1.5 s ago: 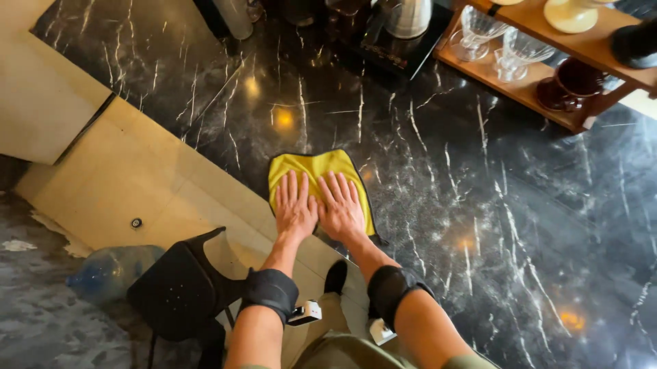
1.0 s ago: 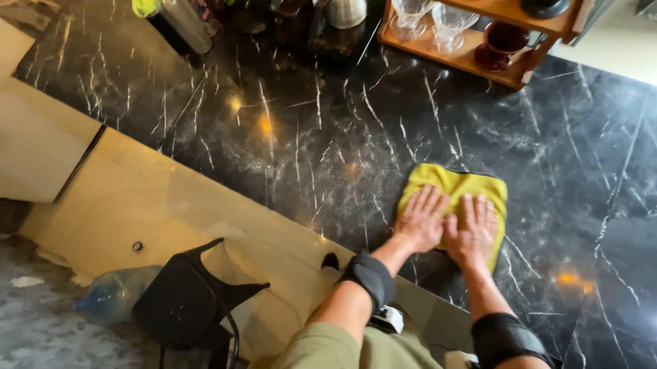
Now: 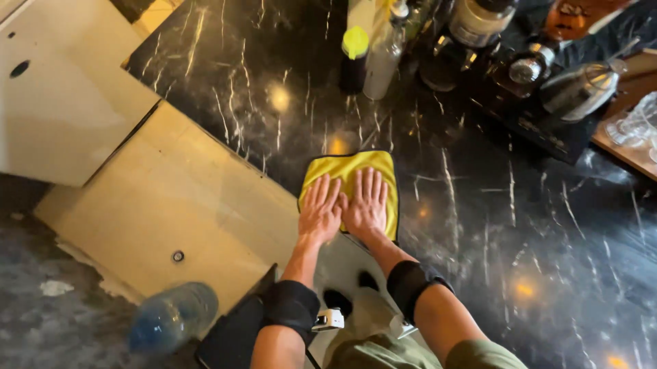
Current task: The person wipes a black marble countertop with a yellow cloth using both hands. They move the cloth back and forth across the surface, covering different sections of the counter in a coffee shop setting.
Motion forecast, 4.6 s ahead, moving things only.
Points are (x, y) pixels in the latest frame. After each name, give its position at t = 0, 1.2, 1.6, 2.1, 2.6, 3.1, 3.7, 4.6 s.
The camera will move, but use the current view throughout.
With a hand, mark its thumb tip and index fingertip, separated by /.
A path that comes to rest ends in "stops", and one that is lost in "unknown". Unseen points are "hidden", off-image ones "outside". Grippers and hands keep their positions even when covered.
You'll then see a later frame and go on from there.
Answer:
yellow cloth: (349, 193) (217, 11) (208, 14) (207, 20) outside outside outside (230, 37)
clear plastic container: hidden outside outside outside outside outside outside (350, 29)
left hand: (339, 205)/(339, 179) (207, 25)/(206, 3) (195, 27)/(205, 6) (190, 30)/(206, 15) outside outside outside (331, 28)/(334, 40)
right hand: (342, 193)/(362, 170) (206, 10)/outside (200, 7)/outside (197, 7)/(222, 4) outside outside outside/(245, 13) (232, 33)/(237, 53)

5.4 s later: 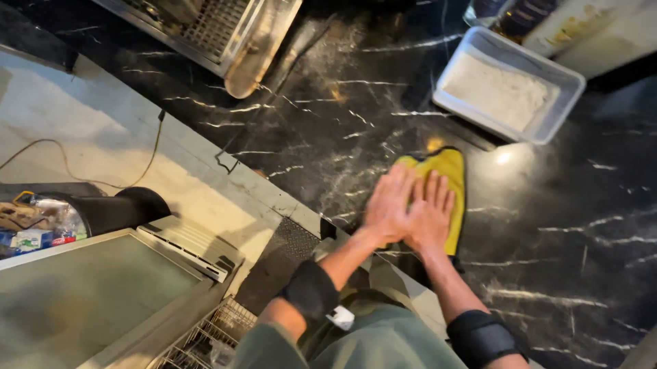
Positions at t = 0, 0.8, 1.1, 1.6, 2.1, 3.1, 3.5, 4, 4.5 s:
yellow cloth: (423, 200) (344, 78) (313, 151) (363, 143) (421, 35) (370, 79) (437, 201) (498, 283) (574, 214)
left hand: (421, 202)/(409, 168) (343, 91)/(330, 63) (306, 156)/(295, 130) (356, 143)/(356, 117) (410, 74)/(415, 45) (362, 115)/(368, 91) (420, 218)/(433, 183) (480, 291)/(507, 270) (558, 217)/(584, 189)
right hand: (405, 199)/(422, 171) (339, 88)/(353, 54) (306, 157)/(317, 128) (363, 139)/(380, 116) (422, 24)/(439, 8) (358, 61)/(377, 41) (435, 190)/(457, 172) (503, 281)/(538, 278) (574, 210)/(614, 200)

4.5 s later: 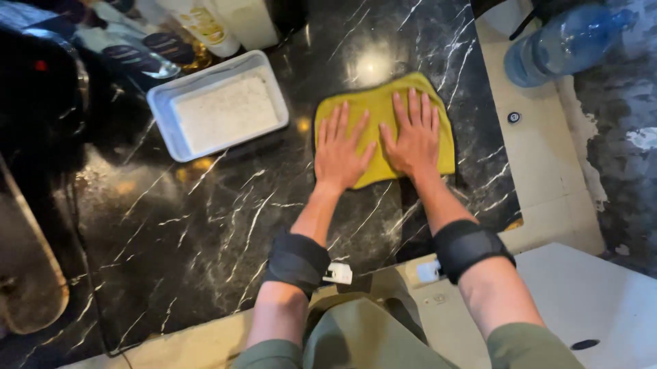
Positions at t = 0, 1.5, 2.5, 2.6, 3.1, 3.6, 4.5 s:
yellow cloth: (384, 131) (314, 257) (459, 200) (444, 212) (276, 268) (156, 311) outside
left hand: (376, 145)/(367, 112) (303, 276)/(290, 254) (445, 206)/(428, 184) (428, 217)/(414, 194) (261, 279)/(232, 275) (158, 323)/(136, 321) (50, 364)/(15, 366)
right hand: (383, 126)/(397, 93) (299, 263)/(311, 226) (447, 200)/(450, 166) (429, 208)/(436, 171) (265, 268)/(250, 242) (155, 321)/(130, 310) outside

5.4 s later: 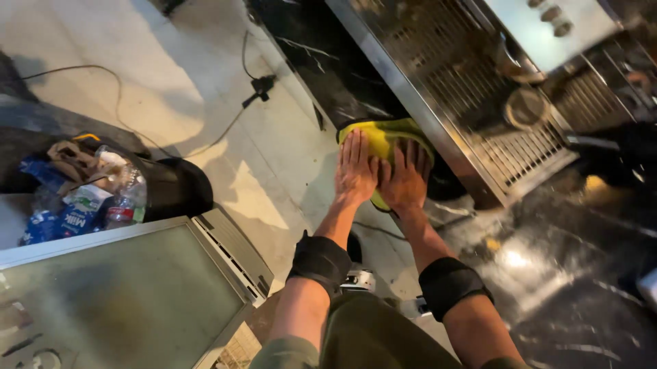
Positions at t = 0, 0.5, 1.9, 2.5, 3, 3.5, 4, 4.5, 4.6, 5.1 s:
yellow cloth: (384, 159) (335, 86) outside outside outside outside outside outside outside outside
left hand: (375, 156)/(361, 130) (328, 86)/(309, 59) outside outside outside outside outside outside outside outside
right hand: (383, 161)/(398, 139) (331, 91)/(349, 69) outside outside outside outside outside outside outside outside

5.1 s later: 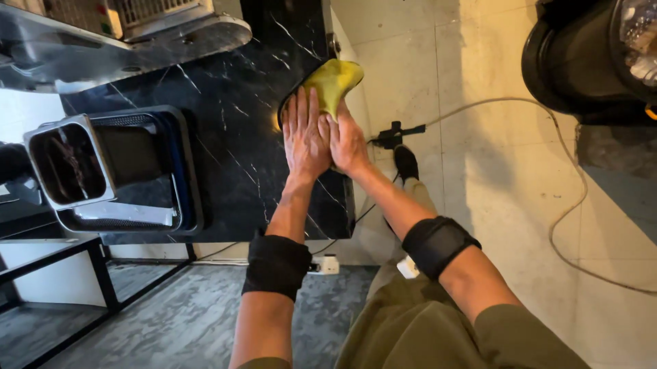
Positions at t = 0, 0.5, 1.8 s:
yellow cloth: (322, 100) (311, 51) (331, 143)
left hand: (325, 119)/(310, 90) (314, 73)/(295, 45) (333, 158)/(315, 135)
right hand: (328, 116)/(337, 91) (315, 61)/(326, 27) (329, 137)/(346, 115)

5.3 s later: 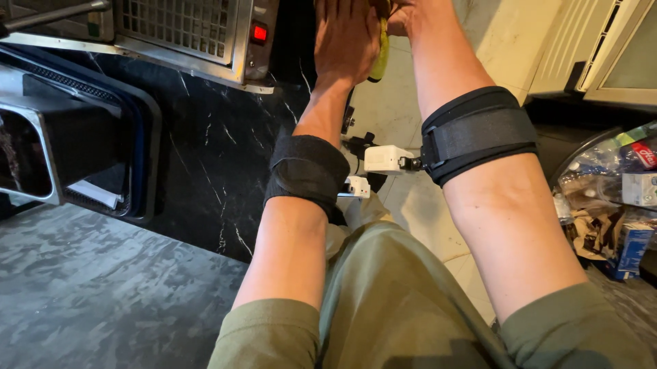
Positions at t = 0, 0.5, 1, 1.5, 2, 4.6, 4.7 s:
yellow cloth: (376, 46) (375, 41) outside outside outside outside outside
left hand: (370, 16)/(357, 1) (315, 37)/(304, 23) (293, 25)/(281, 9) outside outside outside outside

